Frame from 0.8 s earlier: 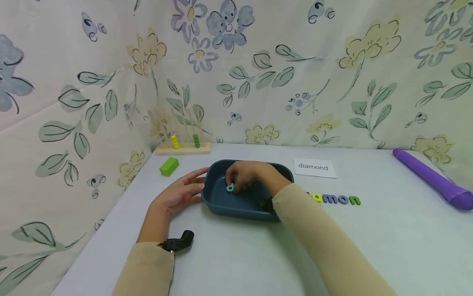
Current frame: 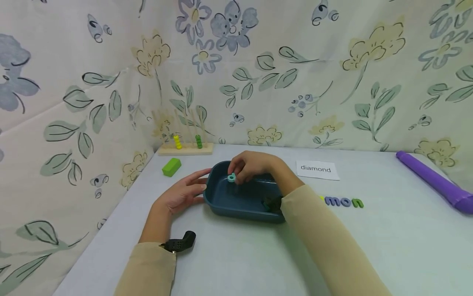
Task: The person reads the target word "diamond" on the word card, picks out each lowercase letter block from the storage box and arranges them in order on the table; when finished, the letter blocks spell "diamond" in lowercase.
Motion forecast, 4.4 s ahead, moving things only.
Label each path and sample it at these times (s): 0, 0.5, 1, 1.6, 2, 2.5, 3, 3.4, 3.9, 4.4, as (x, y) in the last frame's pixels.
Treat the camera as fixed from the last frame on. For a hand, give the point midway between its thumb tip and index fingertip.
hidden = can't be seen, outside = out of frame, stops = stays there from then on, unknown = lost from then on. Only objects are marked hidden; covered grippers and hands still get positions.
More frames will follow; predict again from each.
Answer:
teal lowercase letter d block: (231, 178) (237, 173) (245, 172) (251, 169) (256, 165) (263, 162) (280, 161) (295, 166) (327, 174) (344, 180)
right hand: (232, 180) (237, 174) (245, 172) (251, 169) (255, 165) (263, 162) (280, 161) (296, 166) (327, 175) (345, 183)

